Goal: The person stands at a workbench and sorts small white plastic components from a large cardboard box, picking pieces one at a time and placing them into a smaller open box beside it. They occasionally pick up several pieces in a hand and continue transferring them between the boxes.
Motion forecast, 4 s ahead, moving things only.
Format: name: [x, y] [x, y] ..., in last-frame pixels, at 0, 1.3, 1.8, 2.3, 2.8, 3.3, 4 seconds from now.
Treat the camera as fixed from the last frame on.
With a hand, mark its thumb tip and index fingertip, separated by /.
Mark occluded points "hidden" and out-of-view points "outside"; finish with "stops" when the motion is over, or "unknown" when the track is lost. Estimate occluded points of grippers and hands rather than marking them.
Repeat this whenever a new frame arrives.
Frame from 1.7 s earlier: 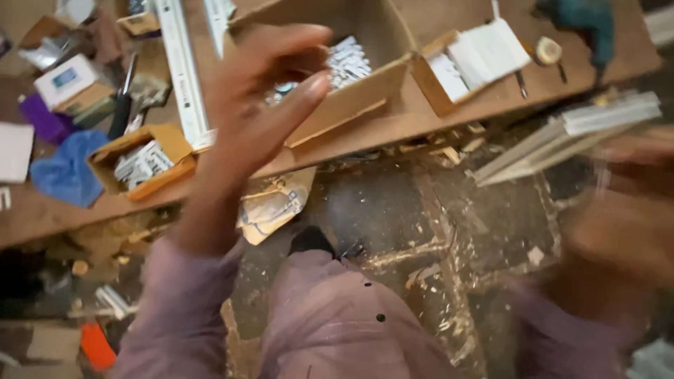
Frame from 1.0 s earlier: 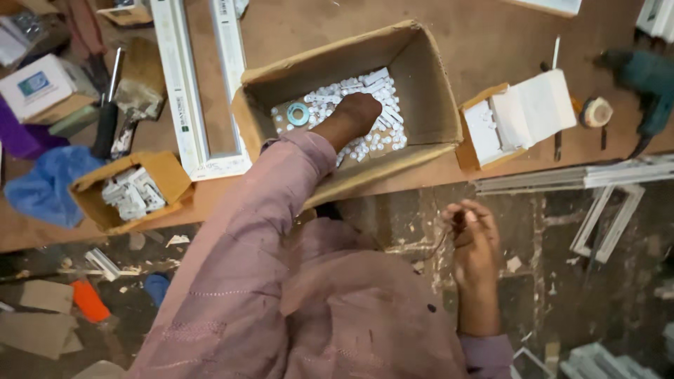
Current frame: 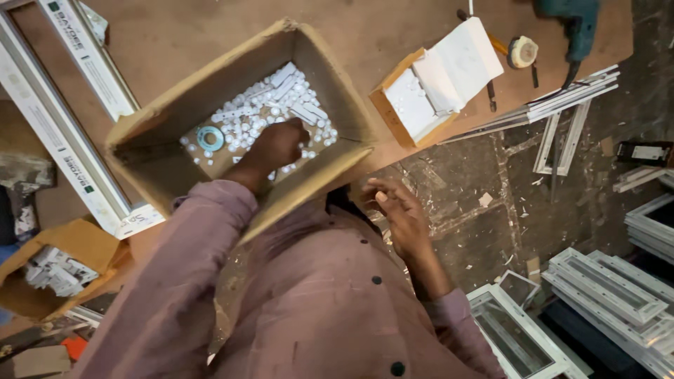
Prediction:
handful of small white plastic caps: hidden hidden [279, 99] [276, 100] [273, 100] [265, 107] [261, 112]
left hand: [300, 150]/[306, 137] [215, 124]/[214, 112] [273, 111]/[273, 95] [269, 132]/[266, 108] [223, 121]/[236, 106] [224, 111]/[228, 99] [231, 121]/[214, 100]
right hand: [381, 195]/[371, 183] [275, 92]/[266, 95] [274, 73]/[261, 82] [276, 95]/[267, 103] [270, 90]/[261, 79] [261, 81]/[251, 83] [258, 93]/[245, 95]

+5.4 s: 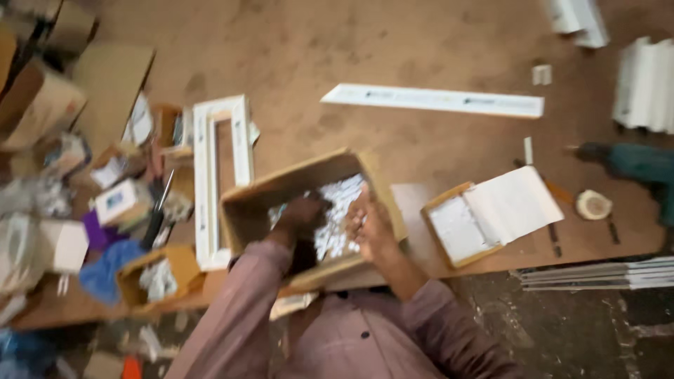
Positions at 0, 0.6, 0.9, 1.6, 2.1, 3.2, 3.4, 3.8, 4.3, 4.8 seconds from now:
handful of small white plastic caps: hidden hidden hidden hidden [354, 199] [351, 196] [362, 209] [379, 220] [399, 222] hidden
left hand: [328, 219]/[337, 203] [322, 218]/[325, 215] [320, 218]/[320, 215] [322, 192]/[320, 193] [338, 196]/[336, 183] [333, 189]/[318, 168] [318, 181]/[314, 172] [326, 200]/[327, 197] [337, 205]/[338, 201] [333, 205]/[332, 206]
right hand: [369, 186]/[366, 213] [366, 183]/[363, 207] [366, 177]/[362, 201] [370, 167]/[362, 185] [348, 168]/[339, 174] [347, 173]/[342, 183] [365, 177]/[362, 200] [388, 188]/[379, 211] [419, 196]/[403, 211] [459, 219]/[460, 220]

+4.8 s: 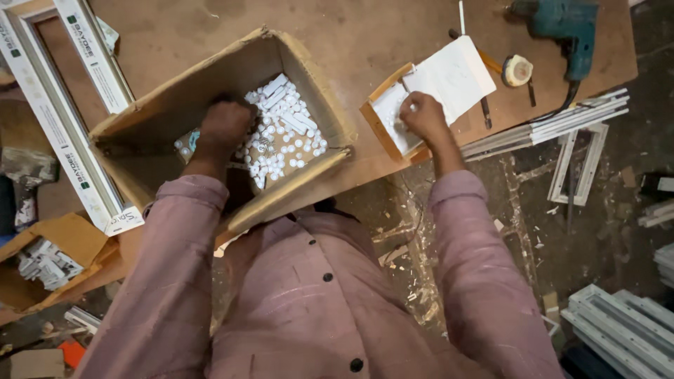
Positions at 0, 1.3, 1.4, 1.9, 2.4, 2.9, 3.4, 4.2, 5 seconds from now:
handful of small white plastic caps: hidden [270, 139] [269, 143] [318, 131] [321, 134] [316, 131] [309, 118] [273, 121] [266, 120]
left hand: [252, 115]/[250, 117] [249, 157]/[224, 125] [248, 155]/[226, 120] [231, 115]/[232, 115] [245, 112]/[248, 85] [243, 117]/[245, 115] [239, 110]/[243, 105] [224, 130]/[230, 113] [204, 120]/[210, 126]
right hand: [397, 105]/[398, 106] [289, 120]/[264, 123] [289, 120]/[265, 123] [326, 97]/[320, 122] [327, 109]/[321, 129] [324, 104]/[318, 124] [320, 93]/[312, 105] [282, 105]/[266, 104] [268, 121]/[261, 109]

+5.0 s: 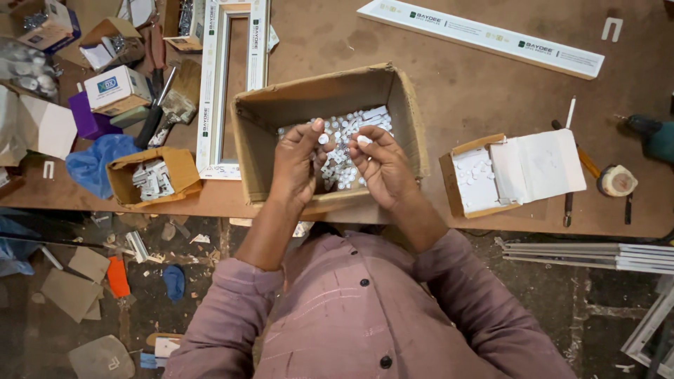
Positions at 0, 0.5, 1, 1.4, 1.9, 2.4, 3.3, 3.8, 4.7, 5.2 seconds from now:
handful of small white plastic caps: [363, 140] [362, 148] [365, 147] [367, 149] [481, 156] hidden hidden hidden hidden hidden
left hand: [319, 122]/[320, 129] [340, 111]/[346, 122] [330, 135]/[332, 109] [340, 121]/[346, 103] [342, 116]/[341, 107] [338, 139]/[336, 132] [363, 129]/[369, 127] [313, 153]/[322, 149] [386, 129]/[386, 122] [384, 110]/[384, 114]
right hand: [365, 142]/[364, 131] [374, 132]/[359, 130] [371, 137]/[364, 129] [378, 130]/[362, 132] [499, 129]/[480, 144] [485, 170]/[489, 174] [466, 224]/[468, 221] [439, 198]/[442, 195] [456, 223]/[460, 220] [459, 196]/[462, 195]

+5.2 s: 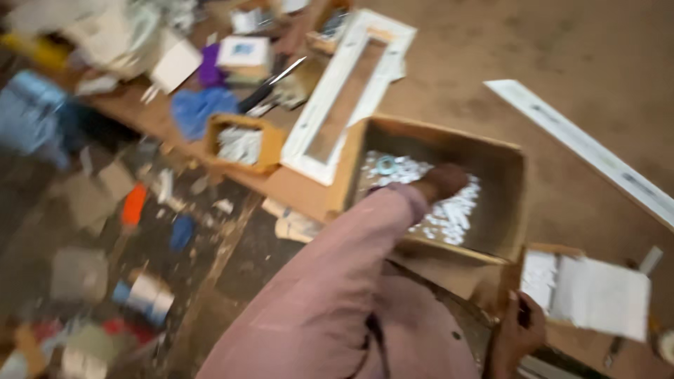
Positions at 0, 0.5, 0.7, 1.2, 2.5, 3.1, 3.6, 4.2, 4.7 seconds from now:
left hand: [474, 182]/[471, 185] [466, 192]/[466, 193] [479, 164]/[478, 173] [441, 176]/[443, 178] [430, 172]/[433, 173] [435, 179]/[438, 167] [410, 167]/[414, 152] [455, 186]/[456, 163] [406, 165]/[404, 152]
right hand: [513, 293]/[516, 293] [539, 253]/[545, 249] [524, 210]/[523, 204] [491, 178]/[471, 175] [460, 193]/[455, 185] [464, 189]/[449, 185] [470, 191]/[460, 182] [474, 188]/[460, 183] [469, 192]/[460, 184]

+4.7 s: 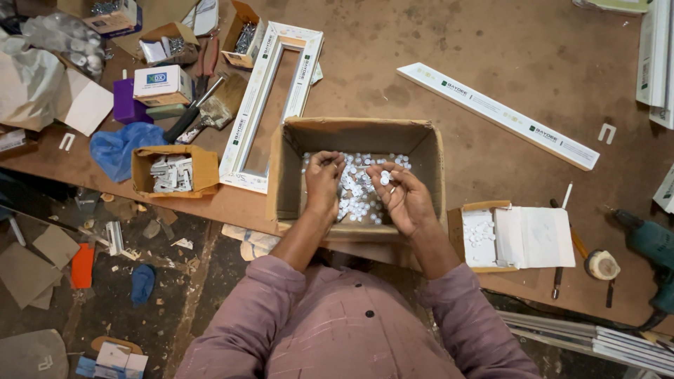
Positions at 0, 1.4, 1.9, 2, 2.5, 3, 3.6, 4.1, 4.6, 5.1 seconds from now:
handful of small white plastic caps: [385, 178] [403, 186] [526, 239] [511, 247] hidden hidden hidden hidden hidden hidden
left hand: [337, 160]/[332, 148] [371, 165]/[367, 142] [368, 171]/[370, 163] [366, 173]/[368, 165] [373, 175]/[375, 169] [401, 185]/[411, 161] [414, 191]/[414, 167] [411, 177]/[417, 173] [416, 166]/[416, 171] [366, 151]/[372, 168]
right hand: [395, 173]/[386, 167] [410, 173]/[406, 167] [512, 230]/[515, 228] [500, 243]/[503, 238] [481, 247]/[481, 238] [465, 293]/[472, 293] [437, 317]/[444, 315] [452, 307]/[453, 304] [459, 294]/[456, 287] [429, 196]/[419, 193]

